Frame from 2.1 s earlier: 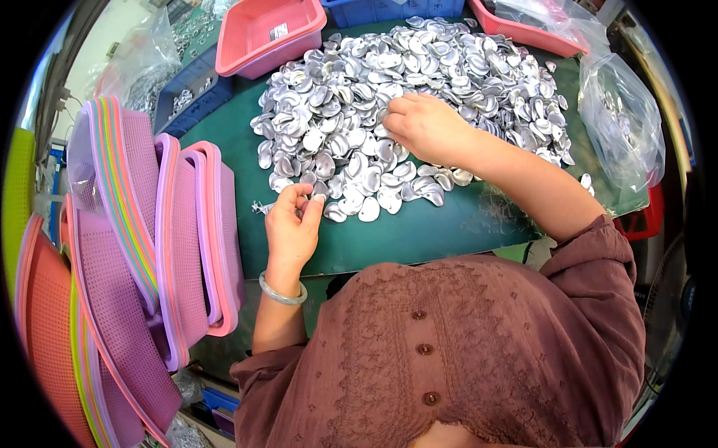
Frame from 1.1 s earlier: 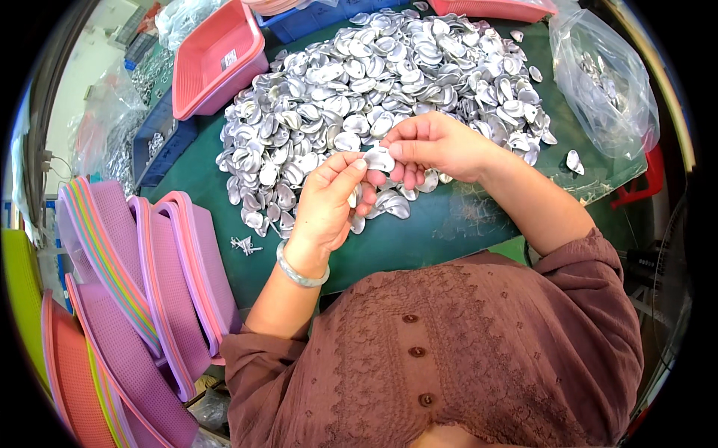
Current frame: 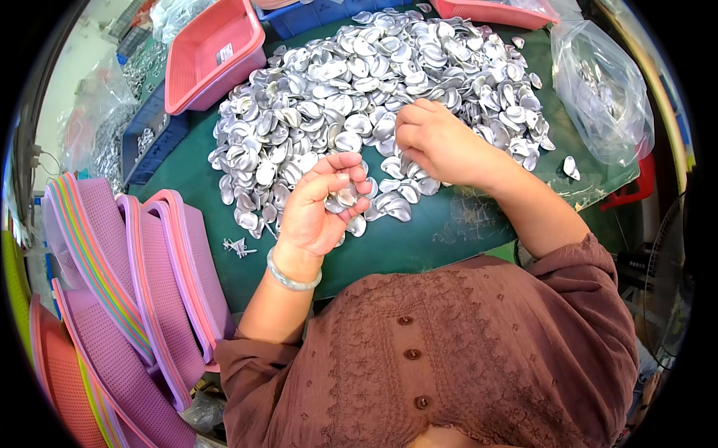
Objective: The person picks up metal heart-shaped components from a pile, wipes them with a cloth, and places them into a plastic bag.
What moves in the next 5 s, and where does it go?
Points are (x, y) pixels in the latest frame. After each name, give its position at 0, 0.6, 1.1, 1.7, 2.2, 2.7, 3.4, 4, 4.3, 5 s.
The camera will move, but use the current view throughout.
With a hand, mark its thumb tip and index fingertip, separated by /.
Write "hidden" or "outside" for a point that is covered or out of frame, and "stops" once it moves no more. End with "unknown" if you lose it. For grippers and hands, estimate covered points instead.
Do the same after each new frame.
handful of silver heart-shaped metal pieces: (342, 197) (343, 203) (356, 200) (363, 189) (351, 195) (365, 204) (354, 195) (352, 197) (360, 201) (354, 193)
silver heart-shaped metal piece: hidden hidden (393, 135) (374, 168) hidden hidden hidden hidden hidden hidden
left hand: (343, 174)/(352, 162) (346, 174)/(357, 168) (359, 170)/(374, 167) (342, 151)/(381, 151) (349, 165)/(365, 158) (361, 167)/(382, 167) (352, 177)/(361, 172) (347, 163)/(365, 172) (362, 166)/(376, 167) (343, 181)/(366, 157)
right hand: (411, 151)/(406, 147) (415, 156)/(407, 153) (405, 133)/(403, 131) (419, 131)/(406, 124) (420, 148)/(406, 135) (405, 173)/(398, 170) (422, 130)/(413, 126) (412, 144)/(406, 137) (402, 174)/(395, 165) (404, 148)/(396, 141)

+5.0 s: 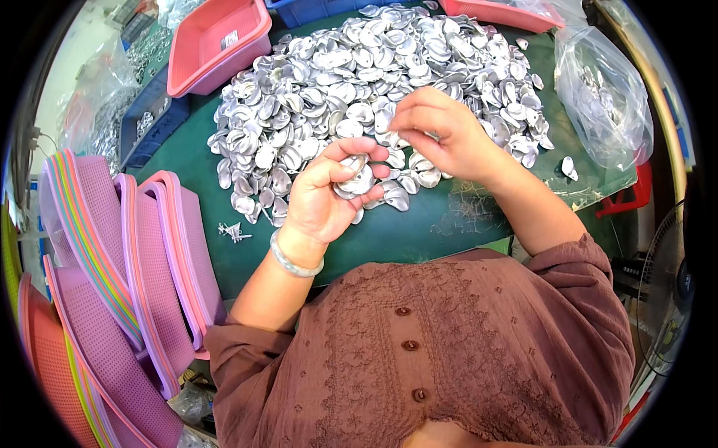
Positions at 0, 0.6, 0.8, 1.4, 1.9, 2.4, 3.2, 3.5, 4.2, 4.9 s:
silver heart-shaped metal piece: hidden hidden hidden hidden hidden hidden (383, 134) (379, 151) (369, 165) (361, 165)
left hand: (343, 167)/(367, 145) (339, 162)/(366, 133) (353, 177)/(363, 136) (352, 151)/(372, 149) (358, 155)/(373, 145) (341, 158)/(348, 151) (357, 155)/(379, 157) (352, 149)/(383, 157) (349, 163)/(363, 149) (345, 174)/(358, 141)
right hand: (406, 137)/(399, 130) (417, 143)/(407, 130) (416, 144)/(405, 129) (403, 144)/(403, 139) (414, 125)/(405, 119) (402, 131)/(396, 116) (395, 124)/(396, 125) (394, 145)/(395, 142) (413, 136)/(408, 125) (401, 145)/(404, 134)

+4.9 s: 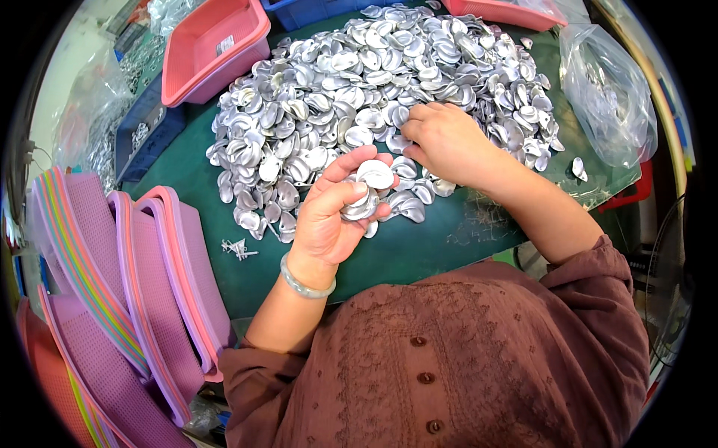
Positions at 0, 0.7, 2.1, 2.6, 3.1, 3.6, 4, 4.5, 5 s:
handful of silver heart-shaped metal pieces: (365, 194) (354, 196) (389, 210) (406, 184) (438, 185) hidden hidden hidden hidden
left hand: (358, 185)/(370, 149) (341, 180)/(359, 157) (387, 179)/(394, 169) (413, 180)/(415, 163) (449, 203)/(455, 170) (380, 186)/(378, 163) (371, 190)/(369, 169) (372, 191)/(369, 174) (363, 191)/(360, 173)
right hand: (412, 151)/(415, 140) (409, 139)/(413, 137) (419, 178)/(418, 173) (418, 138)/(381, 158) (460, 141)/(422, 159) (613, 53)/(610, 52) (532, 73)/(527, 53) (364, 112)/(340, 96) (386, 130)/(384, 105)

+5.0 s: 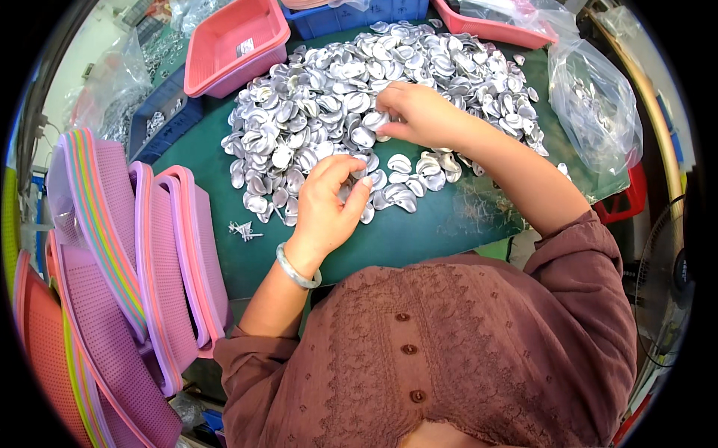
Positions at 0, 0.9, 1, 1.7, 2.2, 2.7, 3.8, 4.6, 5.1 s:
handful of silver heart-shaped metal pieces: hidden (383, 156) (382, 157) (359, 177) (366, 188) (378, 182) (371, 192) (350, 200) (371, 206)
silver heart-shaped metal piece: hidden hidden hidden hidden (398, 150) (378, 171) hidden hidden hidden
left hand: (363, 182)/(361, 166) (360, 155)/(379, 155) (363, 157)/(379, 157) (340, 164)/(357, 164) (354, 167)/(372, 170) (351, 157)/(384, 157) (365, 162)/(382, 168) (355, 172)/(365, 175) (373, 169)/(387, 177)
right hand: (385, 132)/(385, 110) (397, 158)/(395, 159) (396, 157)/(394, 161) (410, 166)/(397, 155) (402, 144)/(400, 142) (406, 161)/(400, 147) (403, 151)/(403, 158) (400, 170)/(402, 168) (394, 163)/(394, 165)

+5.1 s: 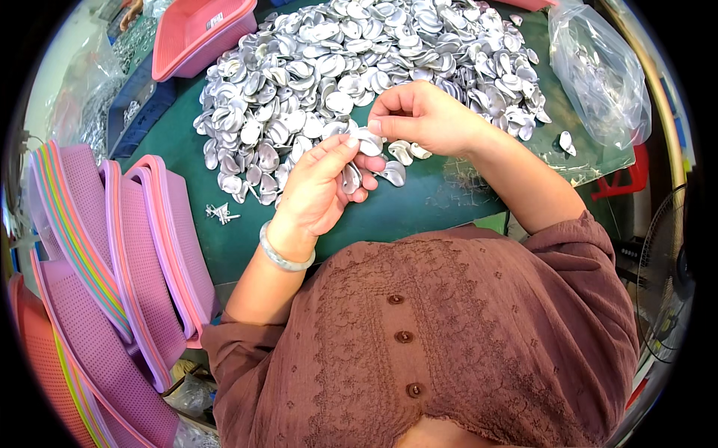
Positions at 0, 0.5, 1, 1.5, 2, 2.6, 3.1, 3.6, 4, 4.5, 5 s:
handful of silver heart-shaped metal pieces: (350, 178) (351, 162) (344, 154) (352, 173) (356, 164) (351, 156) (345, 165) (346, 174) (350, 169) (352, 167) (356, 162)
silver heart-shaped metal piece: hidden hidden hidden (378, 135) (369, 138) (360, 149) hidden hidden hidden hidden hidden
silver heart-shaped metal piece: hidden hidden hidden hidden hidden hidden hidden (384, 132) (380, 127) (375, 127) (369, 133)
left hand: (350, 137)/(367, 145) (324, 127)/(359, 121) (316, 129)/(351, 121) (357, 139)/(366, 143) (347, 132)/(366, 132) (331, 133)/(356, 133) (343, 150)/(360, 132) (349, 144)/(361, 136) (352, 136)/(365, 138) (356, 132)/(364, 133) (345, 127)/(369, 125)
right hand: (373, 129)/(375, 132) (380, 140)/(372, 134) (399, 178)/(394, 158) (387, 125)/(380, 125) (390, 148)/(368, 131) (411, 144)/(401, 132) (408, 156)/(412, 144) (395, 120)/(397, 126) (390, 115)/(383, 118) (389, 110)/(377, 118) (391, 137)/(374, 121)

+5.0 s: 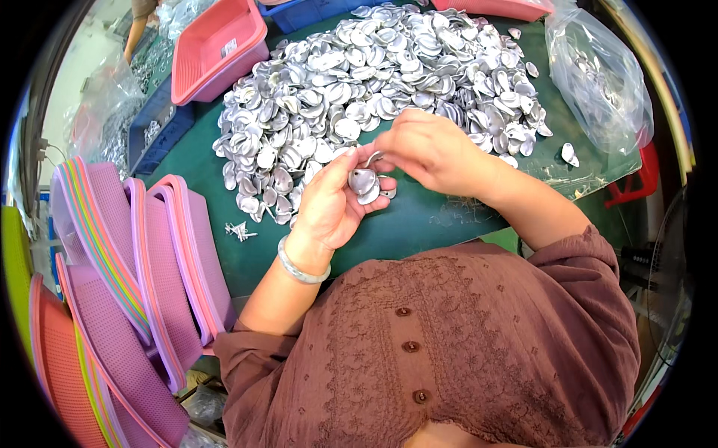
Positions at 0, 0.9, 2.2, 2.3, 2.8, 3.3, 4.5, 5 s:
handful of silver heart-shaped metal pieces: (363, 185) (355, 178) (343, 168) (350, 164) (364, 164) (358, 196) (354, 202) (376, 202)
silver heart-shaped metal piece: hidden hidden hidden hidden hidden hidden (417, 165) (399, 167)
left hand: (352, 152)/(375, 149) (340, 167)/(355, 142) (323, 158)/(341, 131) (329, 154)/(350, 126) (341, 153)/(361, 125) (351, 174)/(360, 162) (351, 179)/(362, 168) (374, 172)/(388, 167)
right hand: (394, 161)/(378, 147) (448, 209)/(421, 172) (483, 215)/(444, 207) (451, 149)/(431, 121) (393, 160)/(373, 132) (404, 173)/(389, 156) (425, 160)/(426, 157) (405, 154)/(402, 162)

